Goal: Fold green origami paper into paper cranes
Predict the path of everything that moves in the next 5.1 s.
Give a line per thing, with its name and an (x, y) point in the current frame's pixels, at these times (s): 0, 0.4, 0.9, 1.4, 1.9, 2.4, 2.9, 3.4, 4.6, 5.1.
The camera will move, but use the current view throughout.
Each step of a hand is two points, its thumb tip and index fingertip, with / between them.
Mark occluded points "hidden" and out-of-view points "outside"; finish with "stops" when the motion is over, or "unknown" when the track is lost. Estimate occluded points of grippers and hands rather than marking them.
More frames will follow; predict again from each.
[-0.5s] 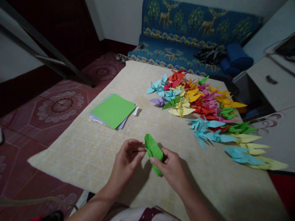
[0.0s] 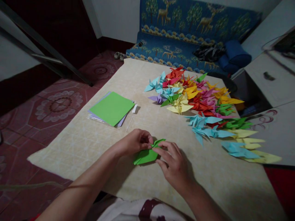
partly folded green paper crane: (149, 153) (151, 153) (149, 153) (148, 153) (148, 154) (147, 155) (148, 155) (148, 156) (154, 148) (160, 125)
left hand: (152, 148)/(151, 146) (149, 161)/(154, 156) (147, 158)/(150, 159) (147, 156)/(148, 159) (147, 157)/(147, 160) (148, 158)/(149, 160) (149, 159)/(150, 160) (150, 160)/(151, 162) (138, 152)/(134, 138) (156, 120)/(156, 121)
right hand: (160, 158)/(154, 150) (155, 160)/(152, 159) (155, 154)/(152, 157) (155, 153)/(153, 156) (154, 154)/(152, 155) (156, 153)/(153, 157) (155, 155)/(155, 157) (158, 157)/(157, 160) (159, 152)/(164, 156) (154, 129)/(153, 128)

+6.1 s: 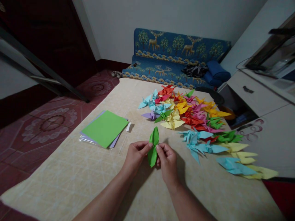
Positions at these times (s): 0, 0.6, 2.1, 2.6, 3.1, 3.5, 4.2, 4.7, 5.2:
partly folded green paper crane: (153, 147) (153, 148) (155, 144) (161, 142) (162, 144) (162, 144) (157, 148) (156, 154) (155, 157)
left hand: (155, 144)/(155, 144) (156, 147)/(155, 149) (154, 149)/(154, 151) (155, 154)/(161, 149) (155, 154)/(158, 150) (157, 153)/(158, 153) (157, 150)/(153, 150) (157, 152)/(153, 152) (156, 152)/(151, 153)
right hand: (156, 145)/(157, 151) (156, 147)/(158, 145) (157, 148)/(158, 150) (158, 147)/(160, 149) (159, 148)/(159, 144) (161, 148)/(159, 144) (159, 148)/(157, 150) (156, 149)/(156, 154) (157, 149)/(156, 157)

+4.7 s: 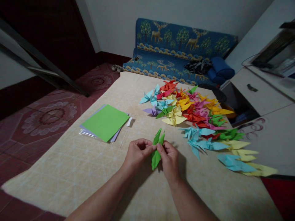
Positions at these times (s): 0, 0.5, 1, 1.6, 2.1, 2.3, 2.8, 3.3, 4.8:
partly folded green paper crane: (157, 149) (156, 152) (157, 154) (154, 150) (151, 151) (152, 151) (153, 152) (151, 153) (160, 140)
left hand: (158, 147)/(154, 148) (158, 147)/(152, 148) (159, 149)/(151, 151) (155, 144)/(150, 152) (148, 138)/(144, 151) (152, 139)/(150, 148) (159, 149)/(156, 147) (153, 142)/(148, 151) (157, 144)/(154, 140)
right hand: (157, 144)/(157, 149) (158, 144)/(157, 152) (159, 143)/(160, 153) (157, 146)/(156, 153) (154, 148)/(153, 155) (157, 148)/(154, 154) (157, 149)/(157, 156) (152, 150)/(154, 157) (160, 142)/(161, 150)

